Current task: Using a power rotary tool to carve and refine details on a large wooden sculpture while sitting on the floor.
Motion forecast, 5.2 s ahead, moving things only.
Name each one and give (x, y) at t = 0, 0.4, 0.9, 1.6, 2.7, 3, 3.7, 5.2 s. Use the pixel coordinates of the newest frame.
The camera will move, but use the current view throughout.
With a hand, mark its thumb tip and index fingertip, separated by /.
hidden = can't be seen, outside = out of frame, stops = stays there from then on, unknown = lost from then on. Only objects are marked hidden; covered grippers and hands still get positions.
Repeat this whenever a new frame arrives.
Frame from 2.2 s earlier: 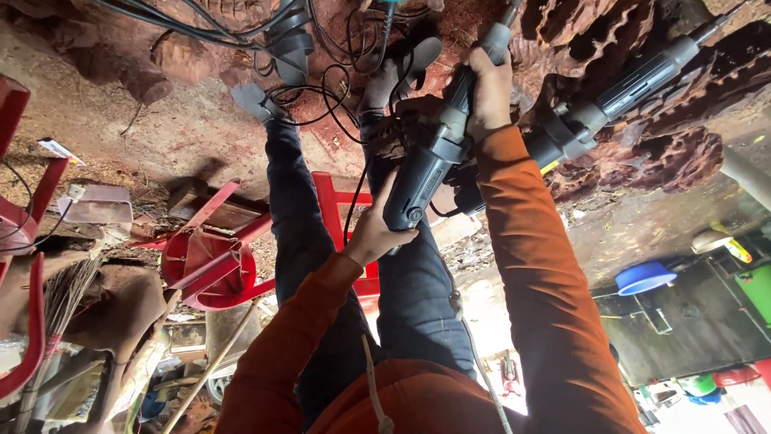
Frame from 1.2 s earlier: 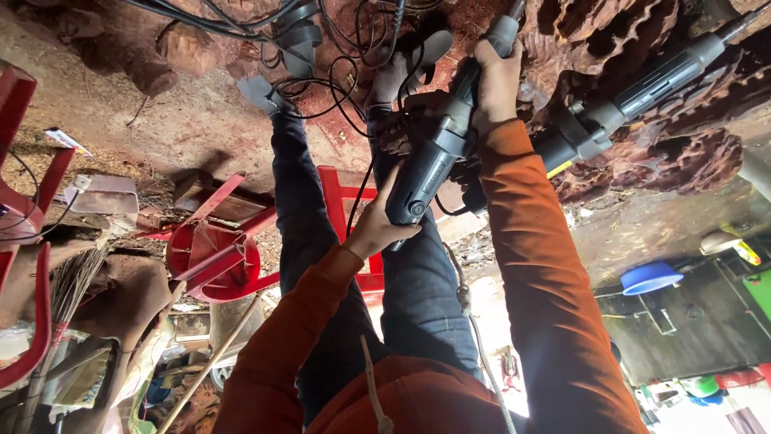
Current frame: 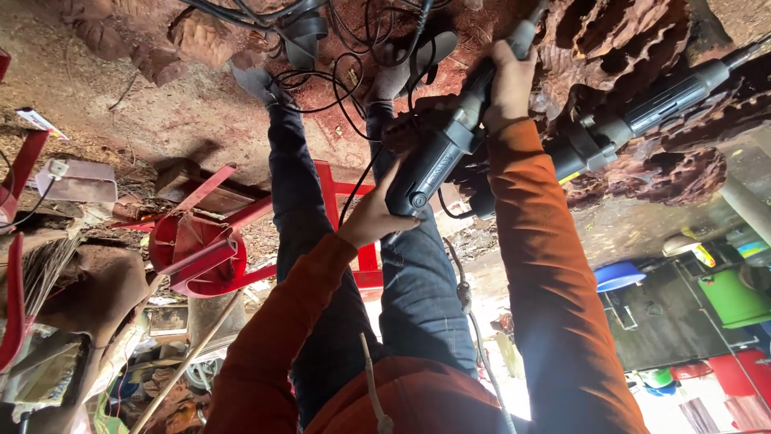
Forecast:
black and grey rotary die grinder: (457, 134) (452, 132) (440, 126) (437, 134) (438, 139) (433, 135) (420, 143) (409, 117)
left hand: (412, 229)/(403, 153) (410, 228)/(406, 154) (400, 222)/(394, 147) (348, 211)/(380, 128) (387, 229)/(388, 152) (394, 222)/(390, 145) (395, 231)/(381, 150) (355, 224)/(363, 149)
right hand: (491, 50)/(505, 41) (484, 49)/(502, 43) (480, 41)/(492, 37) (504, 82)/(496, 80) (480, 74)/(496, 75) (474, 76)/(487, 73) (452, 79)/(468, 74) (472, 44)/(477, 33)

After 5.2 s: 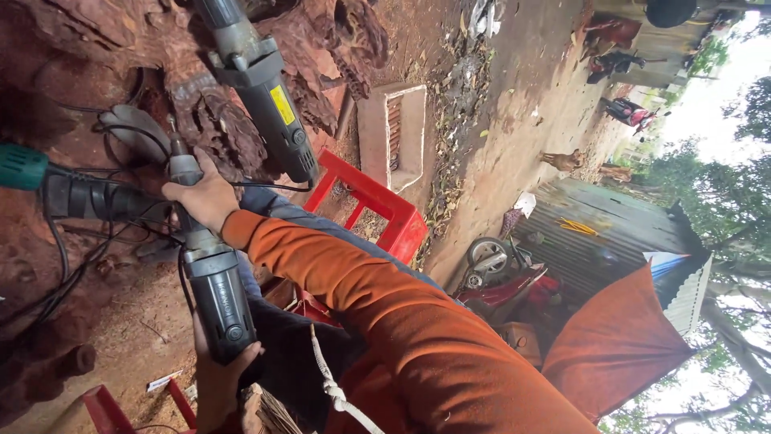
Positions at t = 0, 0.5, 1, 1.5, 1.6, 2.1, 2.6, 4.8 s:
black and grey rotary die grinder: (208, 257) (268, 222) (281, 190) (270, 191) (260, 185) (283, 187) (296, 193) (284, 200)
left hand: (256, 350)/(213, 300) (309, 306)/(256, 260) (285, 290)/(249, 234) (273, 278)/(245, 228) (263, 278)/(236, 227) (294, 265)/(260, 223) (313, 267)/(274, 230) unknown
right hand: (169, 190)/(201, 153) (238, 145)/(263, 128) (273, 118)/(284, 112) (258, 127)/(264, 129) (254, 119)/(257, 124) (277, 125)/(283, 122) (282, 128)/(290, 119) (255, 119)/(259, 127)

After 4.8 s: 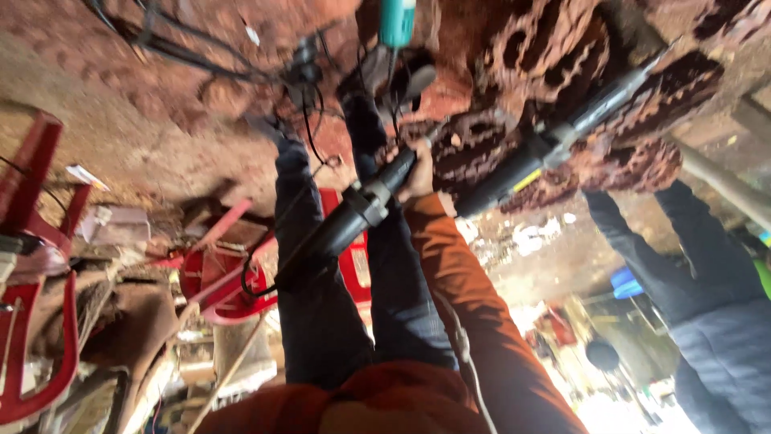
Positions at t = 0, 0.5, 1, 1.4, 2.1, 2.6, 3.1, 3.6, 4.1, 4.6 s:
black and grey rotary die grinder: (364, 205) (378, 200) (392, 189) (390, 198) (392, 191) (389, 183) (385, 184) (382, 187) (379, 190) (373, 188)
left hand: outside (352, 281)/(339, 216) (343, 277)/(340, 207) (353, 283)/(346, 216) (349, 276)/(344, 209) (342, 267)/(340, 200) (345, 268)/(342, 199) (343, 270)/(338, 201) (348, 269)/(341, 201) (344, 275)/(333, 207)
right hand: (408, 139)/(401, 145) (426, 136)/(418, 142) (442, 127)/(438, 132) (433, 129)/(432, 133) (443, 124)/(443, 131) (442, 119)/(443, 125) (434, 120)/(435, 126) (428, 121)/(426, 128) (419, 122)/(416, 127) (412, 118)/(413, 126)

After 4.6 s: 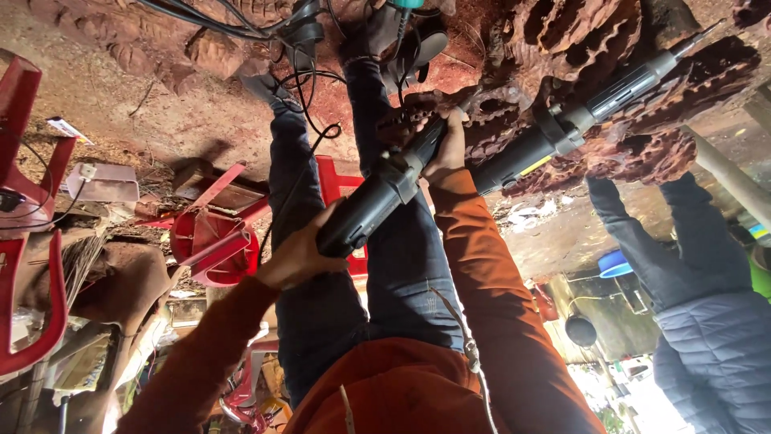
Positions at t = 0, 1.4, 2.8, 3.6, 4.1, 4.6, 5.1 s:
black and grey rotary die grinder: (395, 178) (390, 198) (392, 166) (383, 158) (382, 151) (389, 150) (397, 144)
left hand: (364, 268)/(353, 196) (375, 287)/(352, 222) (351, 255)/(345, 191) (304, 226)/(326, 164) (302, 216)/(327, 154) (308, 214)/(334, 149) (299, 196)/(336, 134)
right hand: (440, 106)/(439, 114) (418, 124)/(418, 130) (436, 99)/(431, 101) (446, 107)/(442, 111) (455, 103)/(446, 106) (464, 102)/(454, 106) (471, 110)/(462, 114)

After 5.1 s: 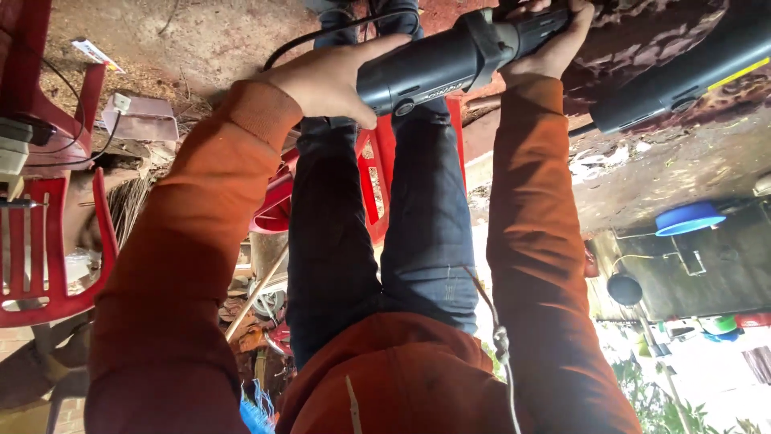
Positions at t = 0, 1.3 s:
left hand: (361, 125)/(404, 38) (371, 140)/(410, 54)

